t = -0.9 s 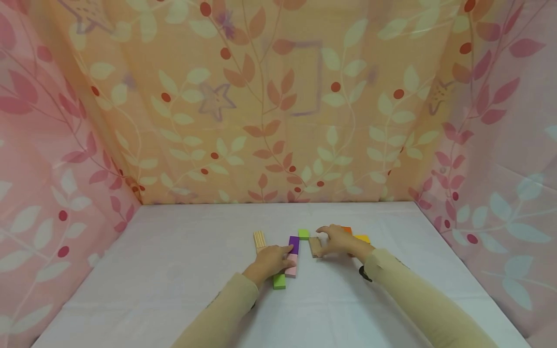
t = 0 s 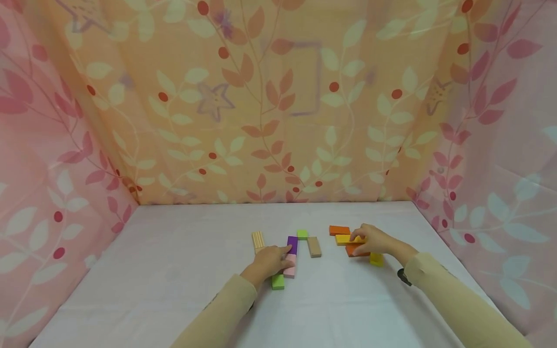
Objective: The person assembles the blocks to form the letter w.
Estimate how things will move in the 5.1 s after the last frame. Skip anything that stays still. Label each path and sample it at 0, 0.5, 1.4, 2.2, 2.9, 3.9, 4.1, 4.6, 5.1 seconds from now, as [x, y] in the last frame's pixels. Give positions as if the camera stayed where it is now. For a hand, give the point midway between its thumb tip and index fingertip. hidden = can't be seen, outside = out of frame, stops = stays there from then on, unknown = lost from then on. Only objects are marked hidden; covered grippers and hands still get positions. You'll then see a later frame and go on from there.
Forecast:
orange rectangular block: [354, 250] [355, 250] [344, 256] [347, 258] [344, 258] [327, 271] [327, 271] [323, 269] [320, 267]
right hand: [351, 250] [355, 254] [345, 259] [346, 260] [343, 261] [327, 272] [327, 273] [322, 272] [320, 270]

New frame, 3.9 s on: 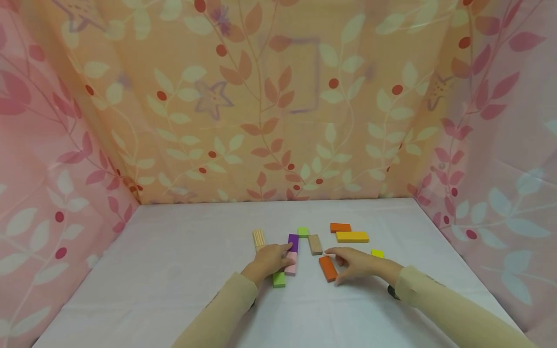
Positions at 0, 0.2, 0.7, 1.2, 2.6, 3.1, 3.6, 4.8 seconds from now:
small yellow square block: [378, 254] [378, 254] [378, 254] [378, 254] [378, 254] [376, 255] [366, 260] [341, 280]
right hand: [328, 270] [327, 271] [323, 270] [321, 268] [373, 256] [375, 260] [364, 265] [338, 286]

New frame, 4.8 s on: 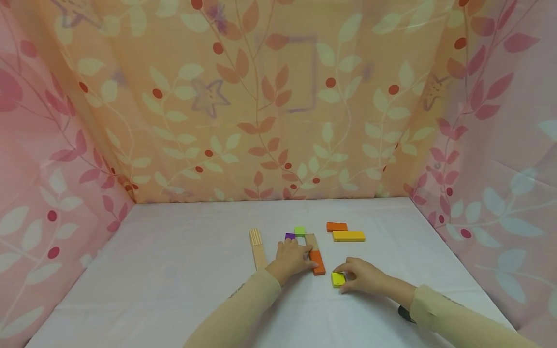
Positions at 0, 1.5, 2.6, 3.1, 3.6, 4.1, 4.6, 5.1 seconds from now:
long yellow block: [349, 236] [349, 236] [349, 236] [347, 235] [350, 239] [351, 258] [349, 258] [346, 256]
right hand: [334, 285] [337, 276] [345, 226] [351, 234] [358, 242] [357, 255] [354, 249] [347, 249]

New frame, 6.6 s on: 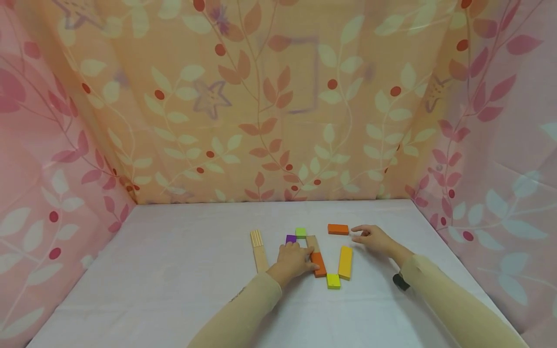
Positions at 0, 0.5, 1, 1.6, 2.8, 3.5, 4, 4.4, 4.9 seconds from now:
orange rectangular block: [338, 229] [338, 229] [339, 229] [345, 235] stops

